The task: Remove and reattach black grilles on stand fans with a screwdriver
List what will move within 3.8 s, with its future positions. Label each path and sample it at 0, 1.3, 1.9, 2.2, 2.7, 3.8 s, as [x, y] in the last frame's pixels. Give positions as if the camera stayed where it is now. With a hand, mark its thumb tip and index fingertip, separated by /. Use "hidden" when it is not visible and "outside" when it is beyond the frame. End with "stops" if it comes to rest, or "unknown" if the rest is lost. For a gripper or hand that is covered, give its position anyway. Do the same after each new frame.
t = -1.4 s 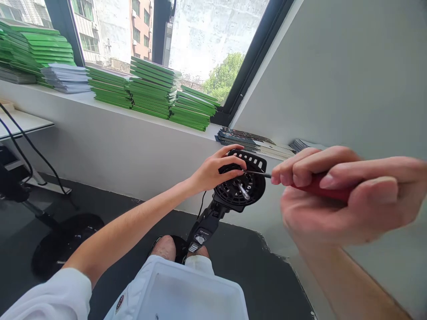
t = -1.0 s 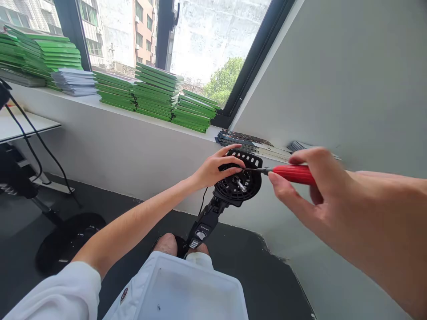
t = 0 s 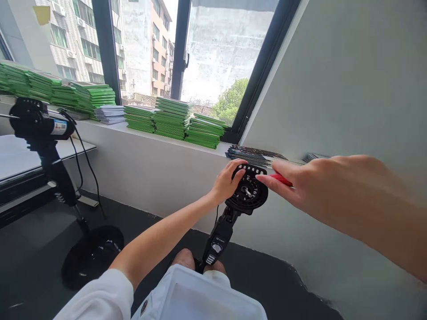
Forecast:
left hand: [244, 168]/[248, 163] [253, 167]/[251, 167] stops
right hand: [269, 176]/[288, 179] [268, 182]/[287, 178] [272, 182]/[290, 175] [274, 185]/[299, 184] [267, 181]/[294, 178] [267, 174]/[304, 182]

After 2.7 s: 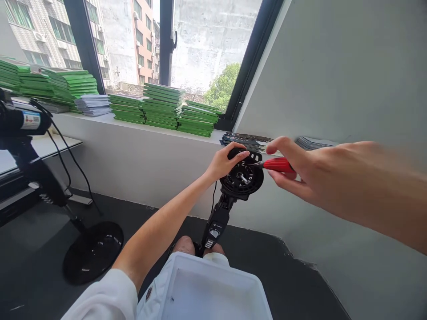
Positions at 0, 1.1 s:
right hand: [266, 164]/[293, 160] [268, 156]/[303, 162]

